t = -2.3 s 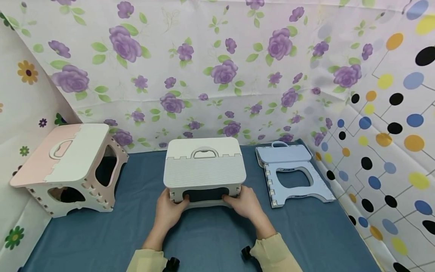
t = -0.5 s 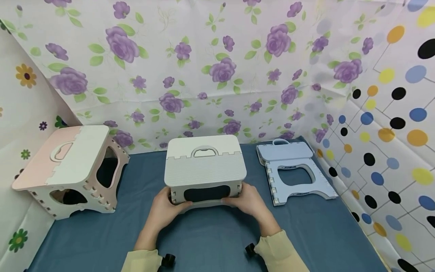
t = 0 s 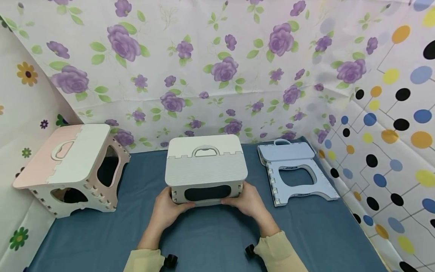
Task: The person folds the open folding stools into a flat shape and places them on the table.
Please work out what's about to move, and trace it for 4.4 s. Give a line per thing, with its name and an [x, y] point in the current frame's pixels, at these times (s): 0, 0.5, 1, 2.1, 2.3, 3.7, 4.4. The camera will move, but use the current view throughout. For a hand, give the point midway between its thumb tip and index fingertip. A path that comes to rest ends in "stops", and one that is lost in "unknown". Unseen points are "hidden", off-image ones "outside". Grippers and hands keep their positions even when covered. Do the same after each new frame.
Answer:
grey and white folding stool: [206, 170] [206, 169] [206, 170] [206, 170] [206, 170] [200, 177] [200, 176]

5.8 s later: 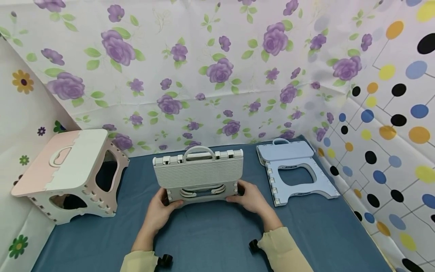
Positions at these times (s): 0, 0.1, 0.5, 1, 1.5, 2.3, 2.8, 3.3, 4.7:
grey and white folding stool: [199, 177] [199, 177] [199, 175] [199, 174] [200, 173] [199, 171] [204, 171] [211, 174] [213, 184]
left hand: [179, 190] [179, 190] [180, 192] [179, 190] [180, 190] [178, 190] [183, 191] [189, 196] [189, 200]
right hand: [225, 188] [225, 188] [225, 189] [225, 189] [226, 189] [225, 189] [231, 195] [237, 198] [235, 193]

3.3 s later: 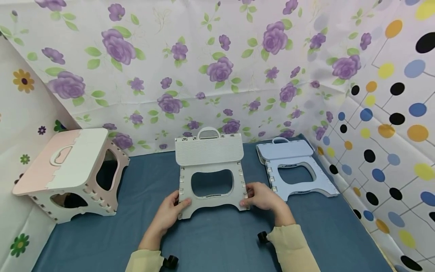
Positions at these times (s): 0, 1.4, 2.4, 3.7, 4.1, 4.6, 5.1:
grey and white folding stool: [211, 173] [213, 183] [221, 179] [231, 175] stops
left hand: [190, 195] [190, 198] [199, 196] [209, 191] stops
right hand: [237, 196] [235, 192] [245, 187] [251, 187] [253, 187] [252, 184] [254, 169]

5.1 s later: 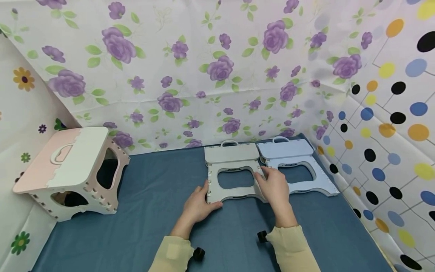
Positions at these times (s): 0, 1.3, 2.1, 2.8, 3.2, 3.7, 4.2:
pink and white folding stool: [71, 172] [71, 172] [71, 172] [72, 172] [72, 172] [76, 172] [90, 174]
left hand: [212, 189] [185, 182] [80, 196] [54, 195] [50, 194] [56, 195] [66, 199]
right hand: [254, 168] [250, 170] [246, 171] [244, 174] [245, 177] [244, 178] [241, 178]

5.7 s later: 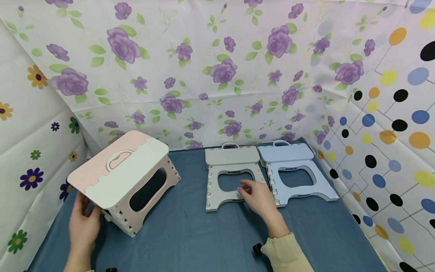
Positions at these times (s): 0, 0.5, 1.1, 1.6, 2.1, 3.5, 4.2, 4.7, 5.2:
pink and white folding stool: [125, 180] [124, 180] [124, 180] [125, 182] [129, 185] [144, 183] [146, 180] stops
left hand: [89, 191] [93, 208] [113, 196] [113, 199] [114, 202] [123, 199] [124, 194] [127, 189] [131, 195]
right hand: [235, 183] [234, 184] [233, 185] [233, 185] [232, 184] [192, 195] [179, 195] [178, 194] [181, 193]

